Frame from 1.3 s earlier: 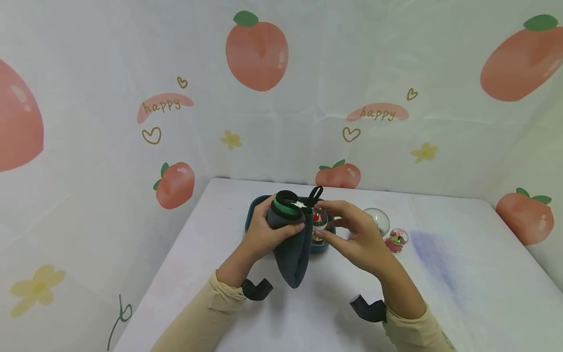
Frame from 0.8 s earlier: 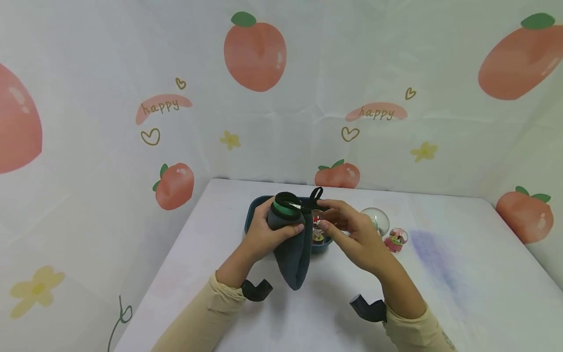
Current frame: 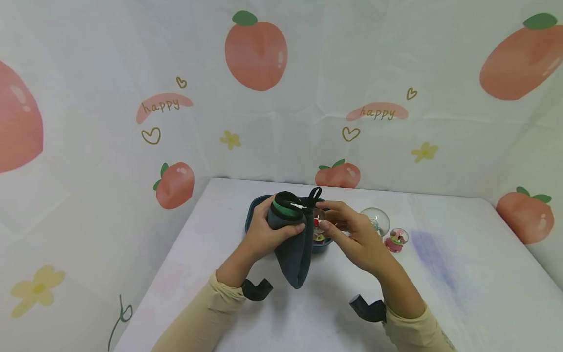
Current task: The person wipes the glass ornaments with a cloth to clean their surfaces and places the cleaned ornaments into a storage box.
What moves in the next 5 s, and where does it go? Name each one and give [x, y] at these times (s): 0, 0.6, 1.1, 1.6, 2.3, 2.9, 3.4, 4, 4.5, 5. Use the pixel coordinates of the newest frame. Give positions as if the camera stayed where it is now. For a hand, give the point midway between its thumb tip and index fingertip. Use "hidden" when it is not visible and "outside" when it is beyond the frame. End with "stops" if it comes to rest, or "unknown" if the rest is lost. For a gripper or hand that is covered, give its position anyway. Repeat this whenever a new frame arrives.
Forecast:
small white snow globe with red figure: [318, 219] [319, 218] [319, 219] [321, 214] [324, 209] [311, 221] hidden hidden hidden hidden
left hand: [298, 215] [297, 214] [297, 211] [297, 211] [290, 207] stops
right hand: [317, 218] [316, 220] [316, 223] [319, 215] [325, 208] [293, 218] [289, 226] [292, 230] [295, 231] [303, 221]

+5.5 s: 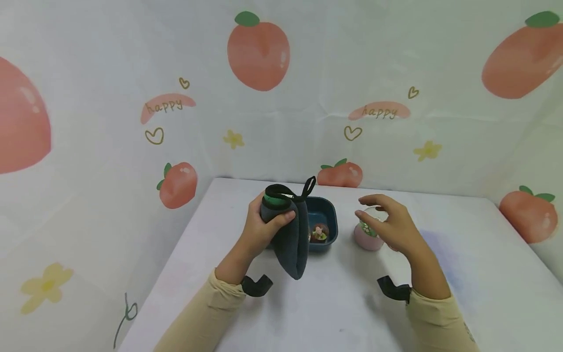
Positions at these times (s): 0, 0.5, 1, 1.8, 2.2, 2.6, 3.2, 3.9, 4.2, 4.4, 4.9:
dark gray and green cloth: [289, 231] [289, 231] [289, 231] [288, 232] [288, 232] [288, 232] [292, 235] [298, 241] [299, 244] [300, 246] [297, 241]
small bright pink snow globe: [400, 238] [400, 238] [400, 238] [399, 237] [400, 238] [420, 215] [398, 199] [332, 227] [329, 231] [330, 234] [325, 226]
left hand: [289, 205] [290, 206] [290, 206] [290, 206] [290, 206] [290, 206] [295, 210] [303, 216] [306, 221] [309, 222] [304, 217]
right hand: [357, 208] [396, 211] [397, 229] [395, 241] [397, 240] [416, 209] [399, 197] [330, 232] [322, 236] [320, 236] [321, 232]

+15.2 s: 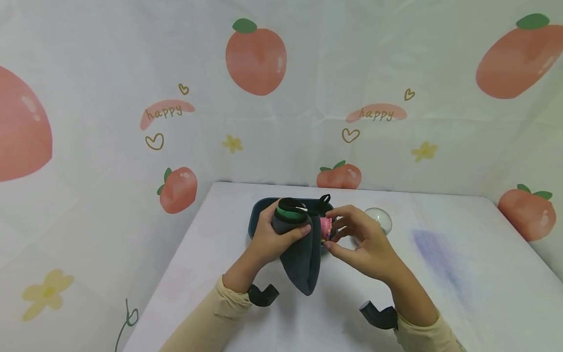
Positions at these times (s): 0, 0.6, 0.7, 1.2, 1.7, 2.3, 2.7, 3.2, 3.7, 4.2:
small bright pink snow globe: [325, 228] [346, 225] [350, 225] [335, 222] [329, 229] [327, 231] [324, 232] [323, 228] stops
right hand: [324, 234] [339, 212] [342, 211] [330, 227] [325, 233] [323, 235] [322, 234] [321, 231] stops

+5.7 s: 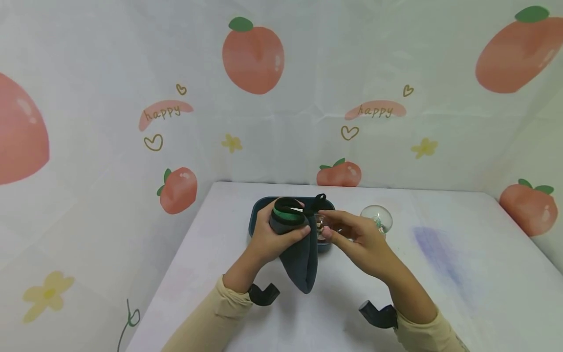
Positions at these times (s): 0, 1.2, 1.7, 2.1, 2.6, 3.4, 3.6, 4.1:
dark gray and green cloth: [297, 244] [297, 243] [263, 220] stops
small bright pink snow globe: [322, 226] [323, 224] [317, 215] [290, 222] [290, 223] [293, 224] [293, 224] hidden
left hand: [302, 217] [300, 215] [258, 194] [249, 191] [251, 192] [257, 195] stops
right hand: [320, 227] [321, 226] [320, 217] [287, 222] [275, 227] [278, 230] [278, 230] [305, 215]

